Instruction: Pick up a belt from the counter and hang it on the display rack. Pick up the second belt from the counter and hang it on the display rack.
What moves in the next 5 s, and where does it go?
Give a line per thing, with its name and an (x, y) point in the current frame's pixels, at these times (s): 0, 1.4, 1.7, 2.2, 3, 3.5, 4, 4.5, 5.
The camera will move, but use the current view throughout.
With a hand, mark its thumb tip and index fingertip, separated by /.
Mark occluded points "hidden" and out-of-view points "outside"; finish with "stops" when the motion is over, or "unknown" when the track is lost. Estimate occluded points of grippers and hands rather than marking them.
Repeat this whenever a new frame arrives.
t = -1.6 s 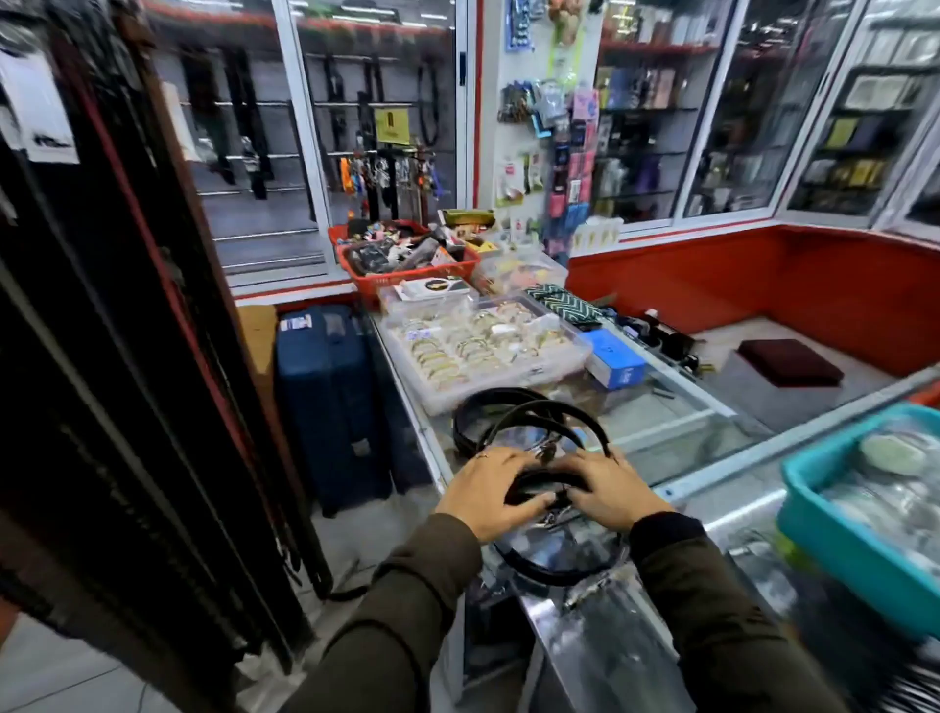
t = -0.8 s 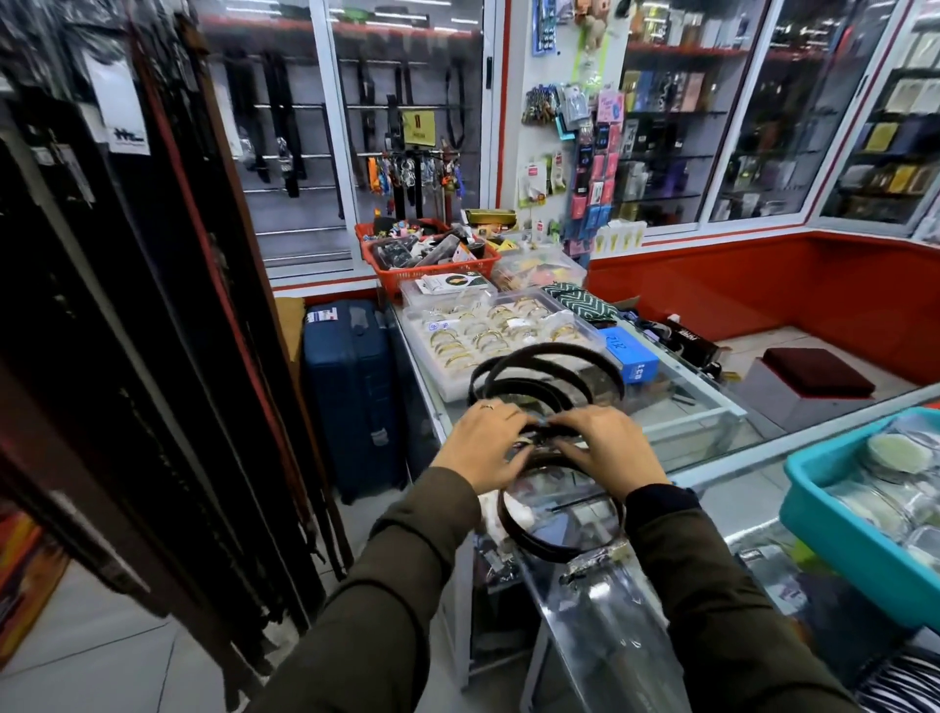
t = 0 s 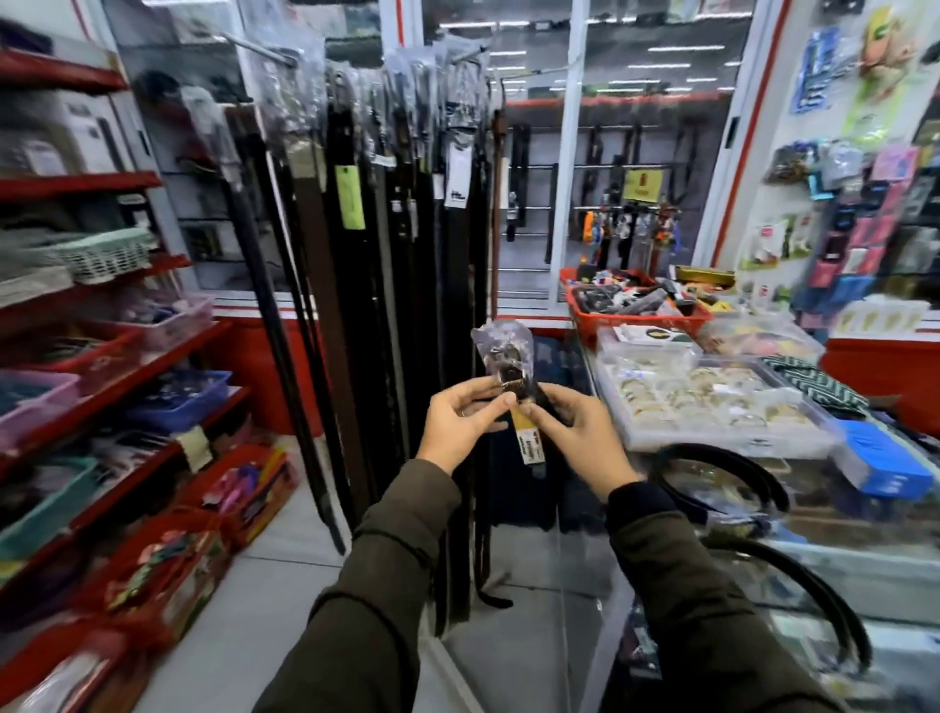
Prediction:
dark belt with yellow barcode tag: (520, 400) (292, 240) (290, 235) (311, 301) stops
dark belt with yellow and white tag: (786, 595) (786, 595) (786, 595) (786, 595) (786, 595) (786, 595) (760, 597) (628, 520) (519, 518)
left hand: (507, 402)/(499, 385) (212, 71)/(204, 54) (229, 87)/(232, 83) (280, 167)/(264, 124) (519, 386)/(510, 348) (727, 596)/(733, 555) (742, 639)/(735, 628) (598, 475)/(599, 461) (504, 420)/(496, 408)
right hand: (522, 407)/(520, 389) (243, 79)/(245, 84) (264, 103)/(259, 104) (341, 176)/(333, 155) (549, 393)/(563, 356) (774, 629)/(759, 571) (794, 679)/(774, 661) (618, 534)/(623, 509) (515, 444)/(522, 425)

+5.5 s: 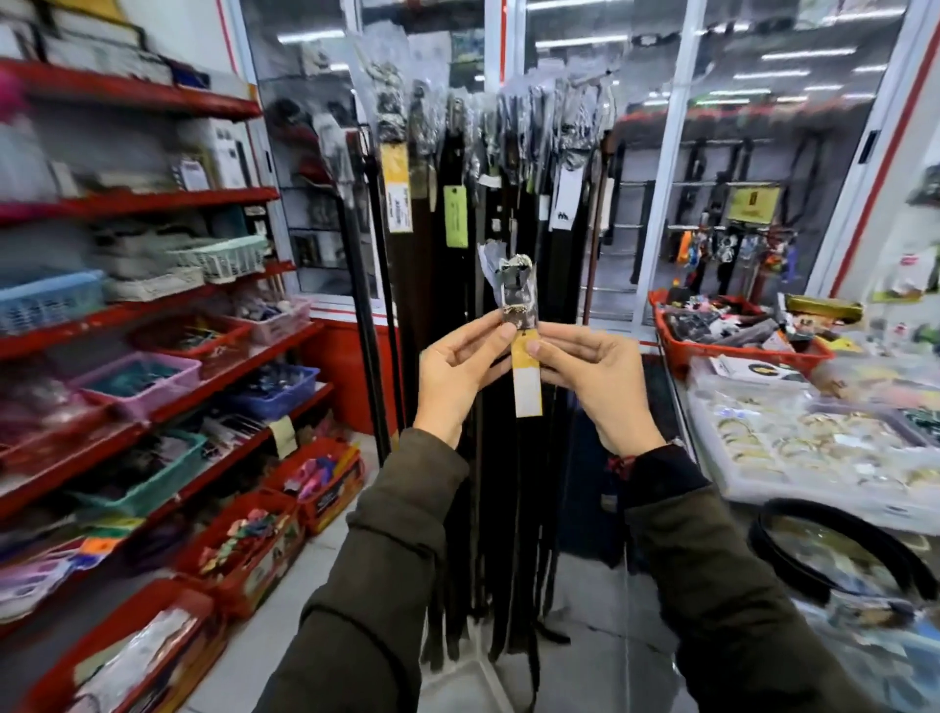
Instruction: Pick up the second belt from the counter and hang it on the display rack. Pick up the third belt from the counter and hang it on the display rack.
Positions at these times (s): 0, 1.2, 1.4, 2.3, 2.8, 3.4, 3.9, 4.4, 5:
dark belt with yellow and white tag: (527, 441) (412, 273) stops
black belt with tagged silver buckle: (837, 559) (837, 559) (837, 559) (837, 559) (837, 559) (817, 560) (722, 517) (614, 488) (597, 329)
left hand: (507, 334)/(505, 316) (384, 143)/(373, 137) (412, 187)/(392, 145) (681, 443)/(672, 402) (857, 608)/(823, 556) (758, 554)/(759, 552) (679, 462)/(670, 465) (616, 396)/(605, 395) (606, 230)/(598, 218)
right hand: (535, 346)/(535, 328) (422, 153)/(421, 143) (464, 178)/(463, 148) (728, 447)/(743, 415) (886, 632)/(873, 587) (821, 595)/(817, 593) (713, 505)/(711, 491) (642, 438)/(644, 423) (627, 245)/(630, 232)

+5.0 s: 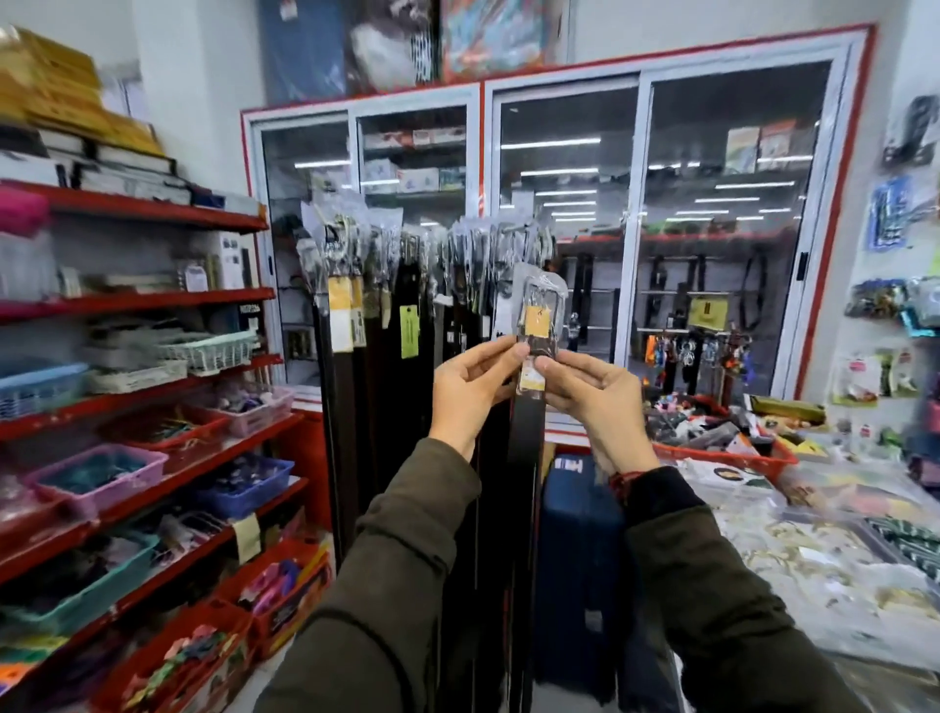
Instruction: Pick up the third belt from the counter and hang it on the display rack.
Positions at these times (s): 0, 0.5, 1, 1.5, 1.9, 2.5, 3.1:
black belt with tagged silver buckle: (527, 441) (541, 372) (530, 376) (517, 379) stops
left hand: (521, 354)/(518, 342) (531, 264)/(524, 261) (521, 278)/(515, 278) (514, 308)/(514, 267) (508, 315)/(506, 273) (378, 318)/(361, 267) (356, 328)/(347, 283)
right hand: (541, 368)/(548, 354) (550, 279)/(553, 268) (538, 288)/(543, 282) (526, 327)/(537, 281) (517, 331)/(530, 281) (427, 339)/(439, 287) (370, 352)/(370, 298)

